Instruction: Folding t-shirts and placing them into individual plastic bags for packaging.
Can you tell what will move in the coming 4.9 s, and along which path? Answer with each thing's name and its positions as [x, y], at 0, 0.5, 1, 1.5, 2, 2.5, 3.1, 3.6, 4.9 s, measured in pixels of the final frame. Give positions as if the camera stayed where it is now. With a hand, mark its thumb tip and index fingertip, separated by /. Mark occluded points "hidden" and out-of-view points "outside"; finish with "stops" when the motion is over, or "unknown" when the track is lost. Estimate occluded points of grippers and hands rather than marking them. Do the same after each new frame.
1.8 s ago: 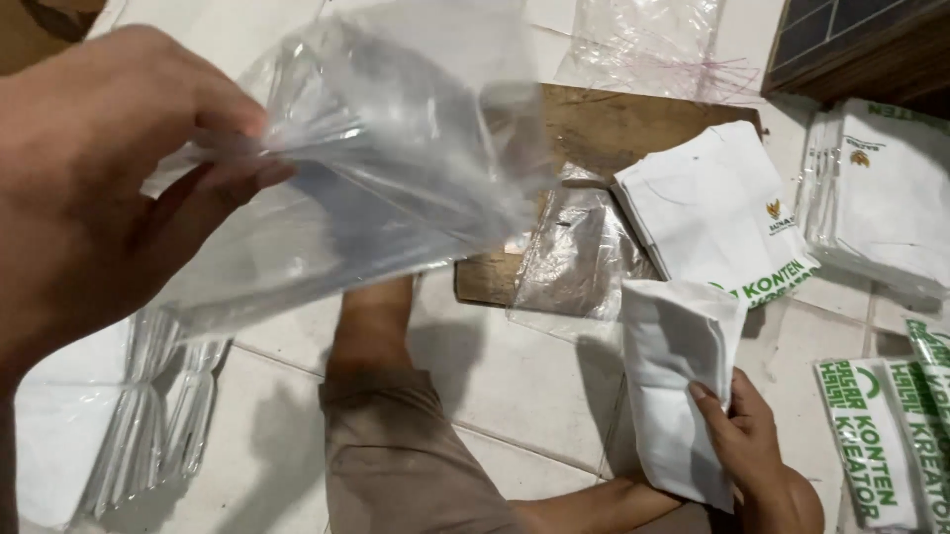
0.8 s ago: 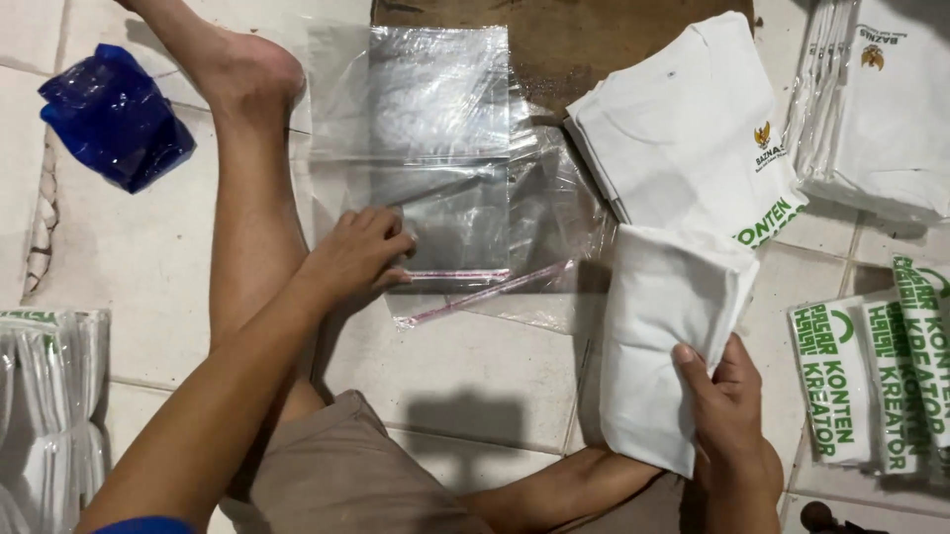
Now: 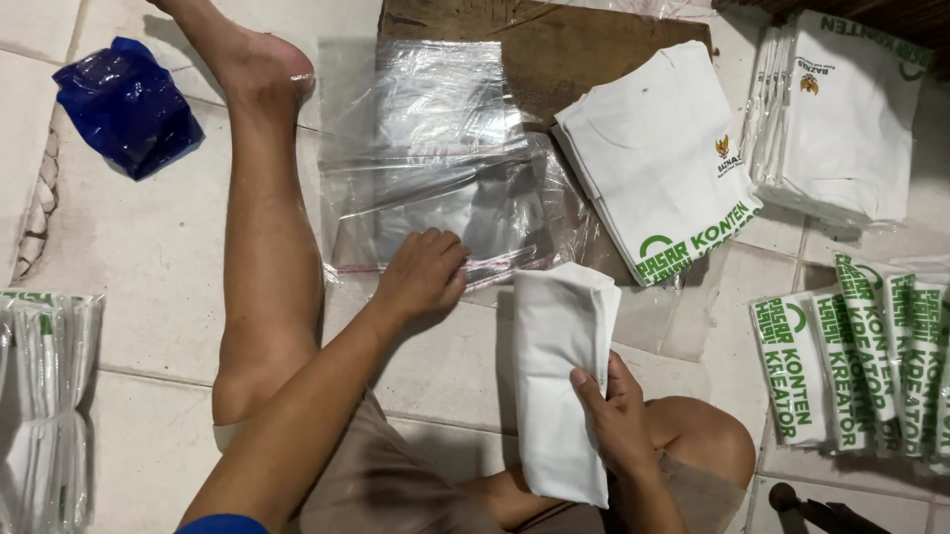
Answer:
folded white printed t-shirt: [564, 381] [565, 390] [553, 386] [550, 328] [512, 366] [492, 353] [476, 342] [475, 303] [511, 233]
clear plastic bag: [433, 200] [437, 205] [444, 206] [440, 208] [457, 215] [454, 225] [451, 240] [450, 259] [457, 229]
left hand: [463, 271]/[464, 259] [456, 277]/[443, 277] [451, 282]/[451, 273] [427, 285]/[436, 271] [448, 269]/[463, 235] [456, 328]/[499, 293] [457, 309]/[428, 291] [482, 340]/[454, 309] [513, 326]/[523, 319]
right hand: [577, 369]/[574, 349] [580, 375]/[574, 351] [572, 368]/[561, 356] [556, 305]/[553, 276] [529, 375]/[534, 327] [500, 326]/[502, 292] [487, 319]/[482, 307] [496, 349]/[501, 324] [553, 296]/[578, 297]

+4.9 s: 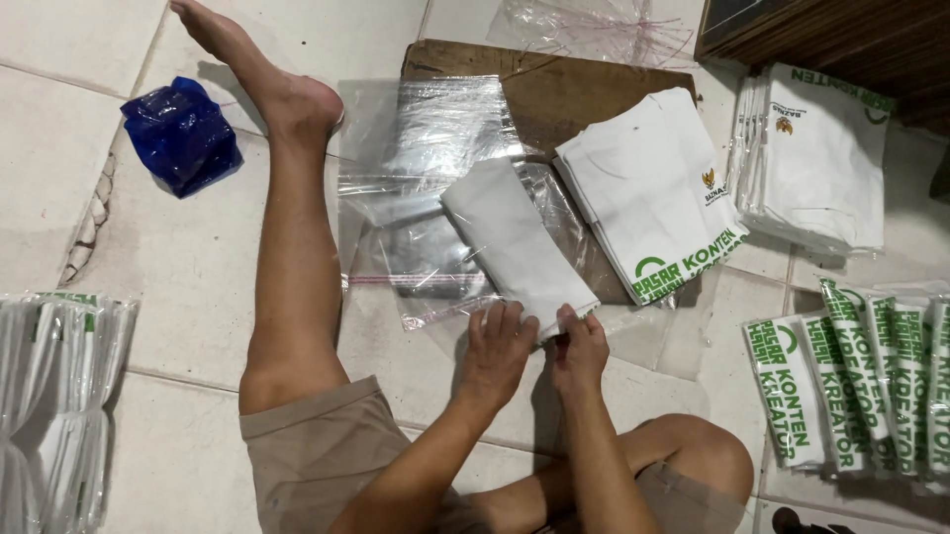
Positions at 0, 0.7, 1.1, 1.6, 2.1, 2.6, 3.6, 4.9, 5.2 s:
folded white printed t-shirt: [517, 249] [487, 265] [493, 246] [480, 246] [481, 253] [478, 265] [480, 283] stops
clear plastic bag: [468, 245] [465, 261] [471, 248] [467, 244] [476, 249] [473, 259] [476, 275] stops
left hand: [518, 334]/[528, 326] [474, 345]/[484, 345] [499, 326]/[501, 334] [508, 343]/[491, 311] [437, 297]/[430, 297] [427, 294]/[431, 305] [409, 330]/[415, 340] [409, 313]/[407, 319] [416, 316]/[408, 322]
right hand: [556, 308]/[579, 312] [480, 335]/[455, 299] [460, 253]/[457, 215] [428, 240]/[423, 201] [405, 248]/[391, 211] [412, 264]/[396, 229] [578, 314]/[570, 327] [522, 152]/[531, 159] [535, 155]/[540, 156]

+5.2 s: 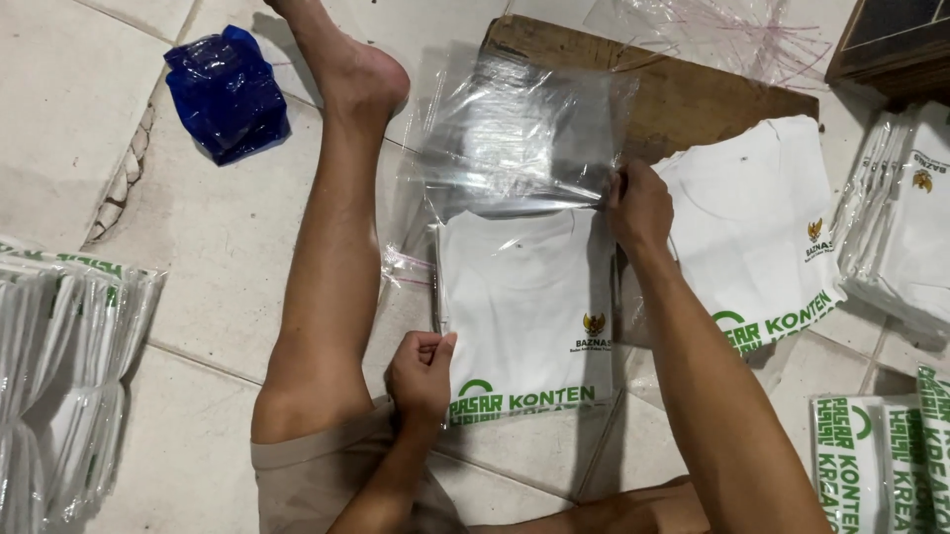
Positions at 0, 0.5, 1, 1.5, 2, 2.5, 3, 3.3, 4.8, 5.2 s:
folded white printed t-shirt: [528, 316] [515, 324] [521, 316] [517, 316] [522, 316] [522, 318] [536, 337] [612, 265] [511, 378] [510, 381]
clear plastic bag: [527, 304] [515, 321] [521, 316] [517, 319] [522, 322] [522, 324] [536, 343] [612, 265] [512, 370] [510, 372]
left hand: [451, 338]/[441, 342] [442, 250]/[428, 246] [444, 230]/[430, 236] [429, 325]/[397, 297] [453, 313]/[431, 316] [430, 377]/[439, 376] [452, 366]/[455, 379] [433, 243]/[422, 262] [453, 368]/[426, 361] [446, 301]/[433, 304]
right hand: [618, 178]/[621, 179] [589, 318]/[604, 315] [599, 319]/[607, 325] [619, 340]/[609, 336] [606, 354]/[604, 361] [618, 364]/[606, 371] [636, 355]/[635, 371] [762, 261]/[757, 278] [585, 423]/[604, 417] [602, 372]/[609, 388]

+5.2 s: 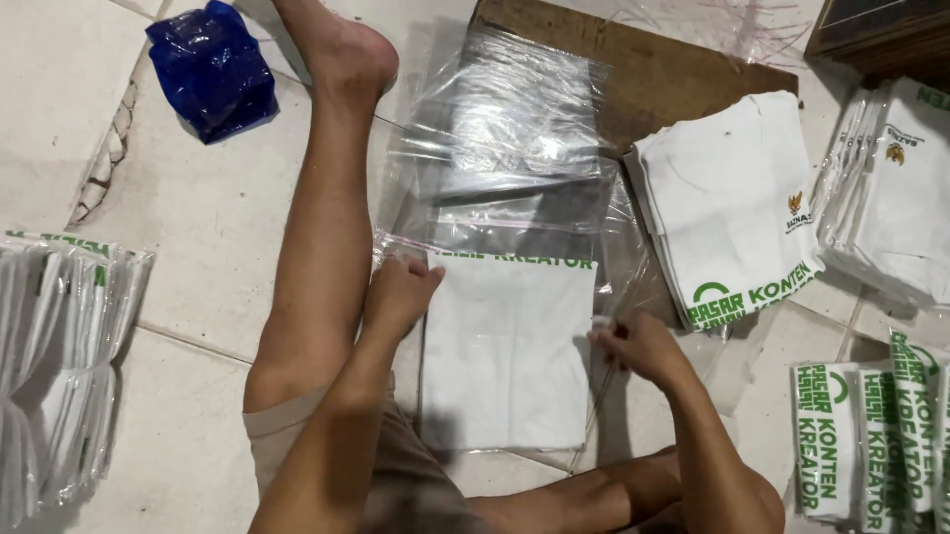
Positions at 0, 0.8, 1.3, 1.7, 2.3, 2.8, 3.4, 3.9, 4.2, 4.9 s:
folded white printed t-shirt: [508, 350] [515, 355] [506, 356] [507, 354] [492, 350] [499, 354] [500, 349] [501, 350] [500, 350] [490, 363]
clear plastic bag: [508, 341] [515, 343] [507, 345] [508, 343] [494, 340] [500, 344] [501, 345] [501, 350] [500, 350] [490, 363]
left hand: [444, 273]/[430, 277] [436, 226]/[444, 222] [437, 225]/[442, 219] [440, 226]/[445, 219] [445, 224]/[445, 219] [449, 219]/[448, 215] [441, 234]/[445, 224] [438, 251]/[448, 248] [425, 271]/[437, 272] [426, 303]/[413, 244]
right hand: [597, 339]/[604, 354] [444, 223]/[447, 219] [488, 192]/[493, 196] [881, 395]/[866, 411] [629, 265]/[632, 258] [604, 238]/[611, 241] [605, 250]/[604, 231] [607, 267]/[598, 255] [606, 278]/[595, 273] [558, 319]/[556, 313]

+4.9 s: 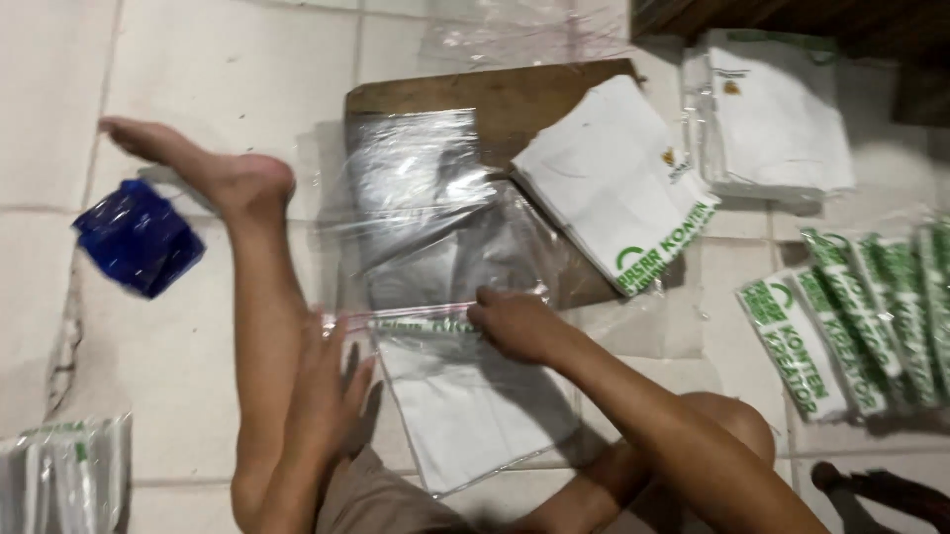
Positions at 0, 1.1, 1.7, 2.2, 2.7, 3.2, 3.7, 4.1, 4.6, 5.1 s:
folded white printed t-shirt: [472, 393] [793, 346] stops
clear plastic bag: [472, 393] [793, 346] stops
folded white printed t-shirt: [616, 181] [616, 181] [613, 170] [597, 235] [607, 239] [605, 241] [633, 368] [582, 396] [537, 420] [547, 424]
clear plastic bag: hidden hidden hidden hidden hidden hidden [421, 243] [421, 252] [432, 253] [442, 248]
left hand: [369, 360]/[341, 315] [413, 349]/[404, 319] [547, 258]/[554, 220] [548, 217]/[548, 214] [587, 176]/[578, 169] [450, 257]/[440, 247] [396, 294]/[387, 290] [406, 287]/[395, 292] [428, 299]/[429, 308] [422, 316]/[435, 289]
right hand: [495, 330]/[491, 326] [763, 299]/[783, 278] [665, 246]/[656, 249] [673, 316]/[658, 311] [660, 230]/[663, 218] [602, 212]/[601, 198] [631, 325]/[639, 306] [581, 357]/[582, 337] [543, 382]/[547, 359] [556, 382]/[555, 360]

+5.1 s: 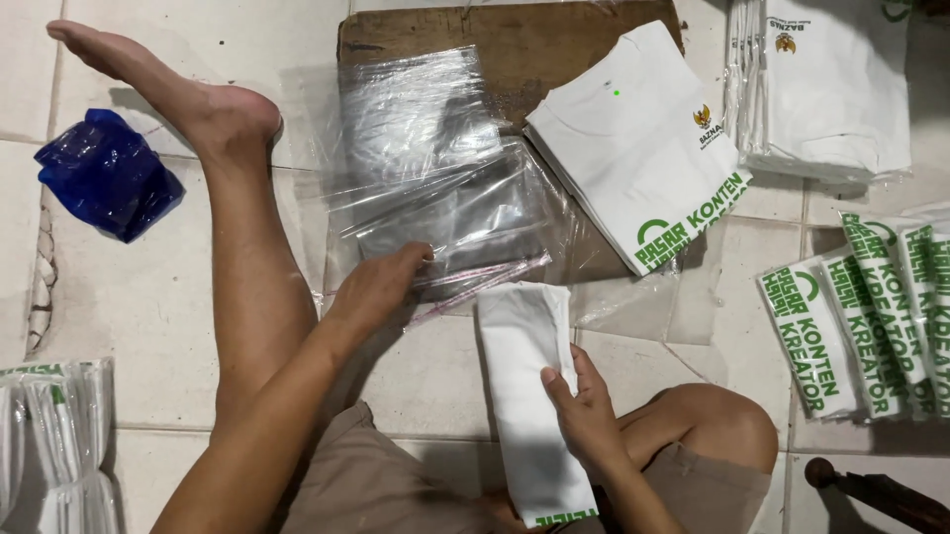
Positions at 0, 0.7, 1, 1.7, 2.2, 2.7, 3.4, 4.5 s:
folded white printed t-shirt: [536, 405] [503, 380] [471, 341] [483, 368] [474, 350] [459, 294] [494, 246] [464, 255]
clear plastic bag: [438, 211] [431, 208] [428, 202] [438, 238] [445, 262] [436, 265] [442, 262] [429, 253]
left hand: [412, 283]/[427, 256] [412, 262]/[422, 237] [419, 281]/[426, 228] [468, 364]/[492, 316] [449, 320]/[432, 314] [467, 345]/[452, 332] [407, 319]/[419, 320] [468, 342]/[468, 349]
right hand: [548, 368]/[550, 342] [517, 352]/[516, 325] [480, 328]/[482, 298] [495, 333]/[490, 312] [479, 338]/[483, 310] [513, 329]/[513, 320] [553, 295]/[550, 301] [470, 353]/[452, 306]

